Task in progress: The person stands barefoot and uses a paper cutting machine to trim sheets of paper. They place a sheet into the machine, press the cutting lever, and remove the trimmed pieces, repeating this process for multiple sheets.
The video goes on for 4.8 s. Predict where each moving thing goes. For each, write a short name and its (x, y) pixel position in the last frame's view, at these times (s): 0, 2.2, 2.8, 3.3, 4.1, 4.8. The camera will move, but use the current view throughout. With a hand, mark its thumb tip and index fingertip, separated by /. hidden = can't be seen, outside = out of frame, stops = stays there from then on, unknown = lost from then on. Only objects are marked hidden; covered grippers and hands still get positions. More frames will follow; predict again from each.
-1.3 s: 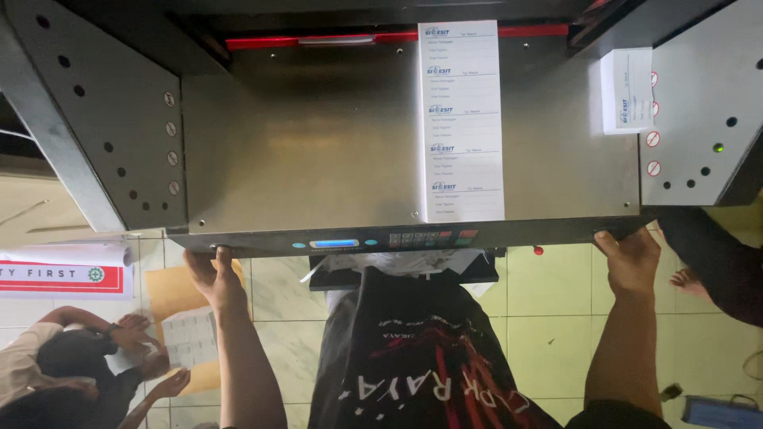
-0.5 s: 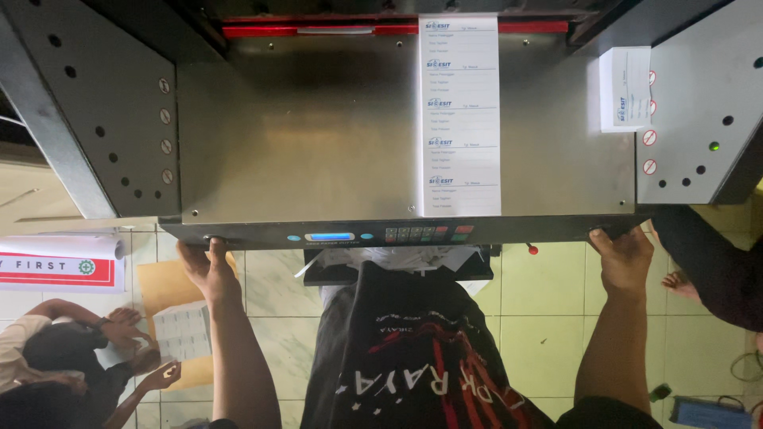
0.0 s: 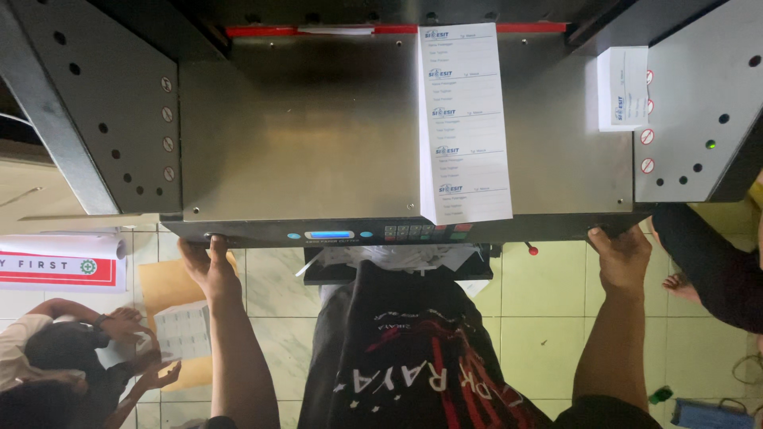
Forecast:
long stack of printed forms: (465, 124) (465, 124) (448, 121) (403, 142) stops
left hand: (217, 244)/(203, 241) (230, 273)/(219, 259) (432, 148)/(402, 117) (374, 188)/(357, 154) (322, 172)/(313, 132) (318, 173)/(284, 112)
right hand: (592, 235)/(606, 217) (578, 189)/(582, 161) (464, 131)/(497, 118) (409, 152)/(429, 127) (420, 180)/(402, 123) (455, 174)/(502, 118)

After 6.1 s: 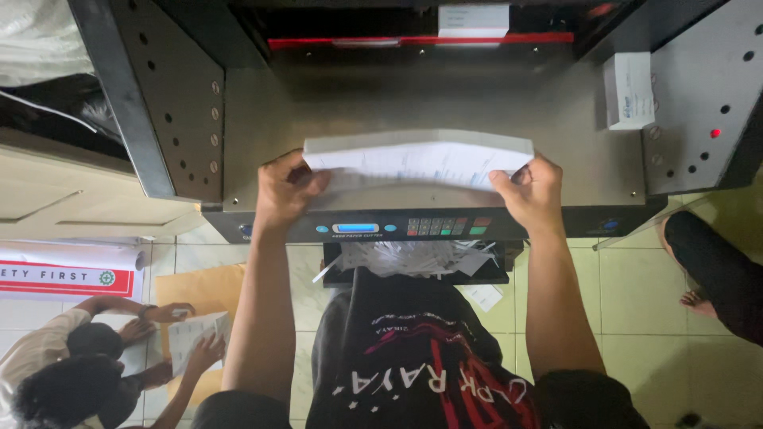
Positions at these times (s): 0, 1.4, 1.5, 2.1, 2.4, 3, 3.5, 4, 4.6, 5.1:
long stack of printed forms: (418, 157) (355, 163) (355, 163) (355, 163) (355, 163) (355, 163) (355, 163) (355, 163) (355, 163) (360, 169)
small stack of printed slips: (473, 20) (467, 25) (465, 35) (568, 131) (567, 146) (569, 143) outside hidden hidden hidden
left hand: (331, 183)/(326, 170) (460, 48)/(450, 20) (453, 47)/(444, 28) (528, 139)/(540, 114) (526, 159)/(535, 119) (529, 146)/(535, 125) (508, 78)/outside (309, 206)/(294, 164) (268, 169)/(232, 148) (284, 162)/(268, 159)
right hand: (490, 178)/(500, 171) (494, 34)/(495, 37) (489, 38)/(490, 43) (582, 159)/(593, 143) (577, 177)/(606, 140) (585, 165)/(604, 144) outside outside (478, 160)/(490, 143) (425, 175)/(444, 163)

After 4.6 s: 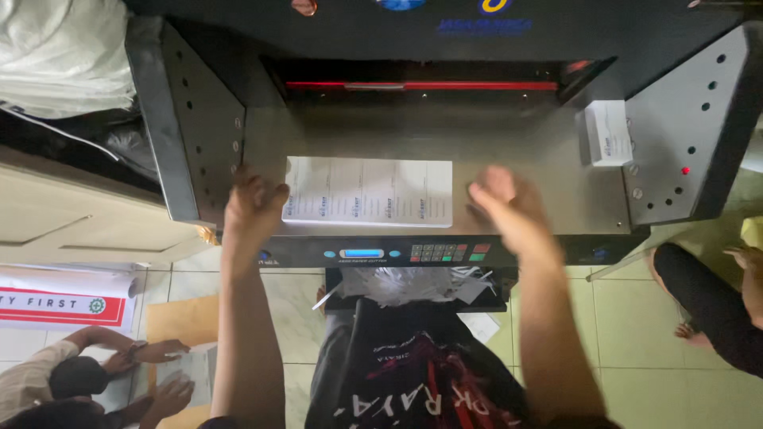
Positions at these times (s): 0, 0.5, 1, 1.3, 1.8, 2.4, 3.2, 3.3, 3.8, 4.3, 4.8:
long stack of printed forms: (368, 192) (372, 198) (371, 203) (389, 184) (390, 192) (395, 183) (395, 183) (396, 184) (469, 228) (508, 181) (497, 127)
left hand: (290, 196)/(257, 177) (301, 191)/(286, 187) (294, 205)/(294, 185) (316, 213)/(307, 185) (328, 211)/(317, 185) (337, 204)/(325, 187) (309, 208)/(302, 188) (306, 207)/(301, 184) (430, 165)/(422, 159) (477, 185)/(474, 148) (477, 234)/(489, 215)
right hand: (481, 192)/(491, 176) (434, 204)/(450, 194) (444, 215)/(455, 193) (456, 214)/(470, 179) (448, 215)/(458, 179) (453, 209)/(464, 184) (476, 213)/(485, 188) (477, 212)/(483, 189) (524, 294)/(522, 292) (522, 261)/(523, 270) (496, 198)/(503, 209)

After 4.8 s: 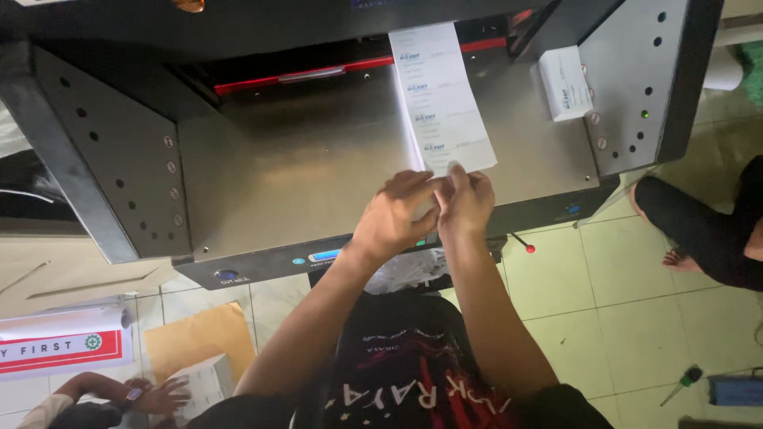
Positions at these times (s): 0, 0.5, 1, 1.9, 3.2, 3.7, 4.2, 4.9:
long stack of printed forms: (442, 98) (439, 94) (443, 110) (445, 115) (448, 116) (443, 111) stops
left hand: (439, 215)/(447, 194) (437, 176)/(441, 167) (438, 181)/(440, 164) stops
right hand: (455, 172)/(465, 183) (453, 169)/(457, 177) (413, 266)/(412, 247) (394, 290)/(392, 250) (412, 295)/(424, 253) (418, 293)/(422, 254) (491, 210)/(516, 188) (459, 189)/(506, 133)

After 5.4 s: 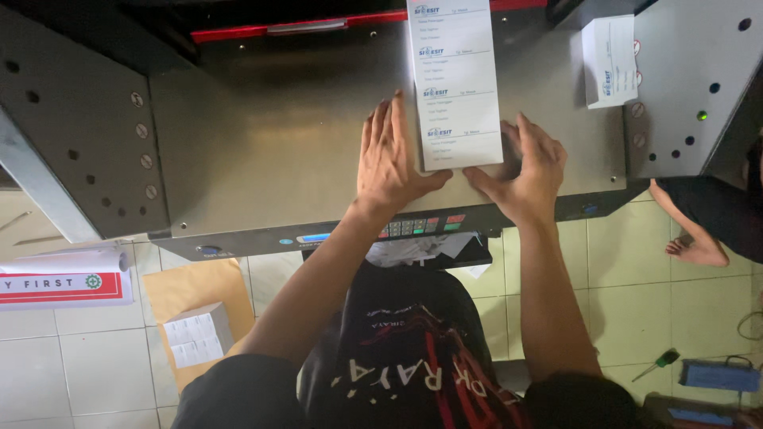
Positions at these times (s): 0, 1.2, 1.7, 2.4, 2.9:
left hand: (450, 182)/(403, 98) (463, 180)/(414, 110) (466, 184)/(414, 106) (411, 52)/(404, 47) (393, 13)/(411, 2)
right hand: (462, 177)/(520, 120) (471, 173)/(511, 118) (472, 184)/(522, 107) (545, 32)/(506, 34) outside/(495, 1)

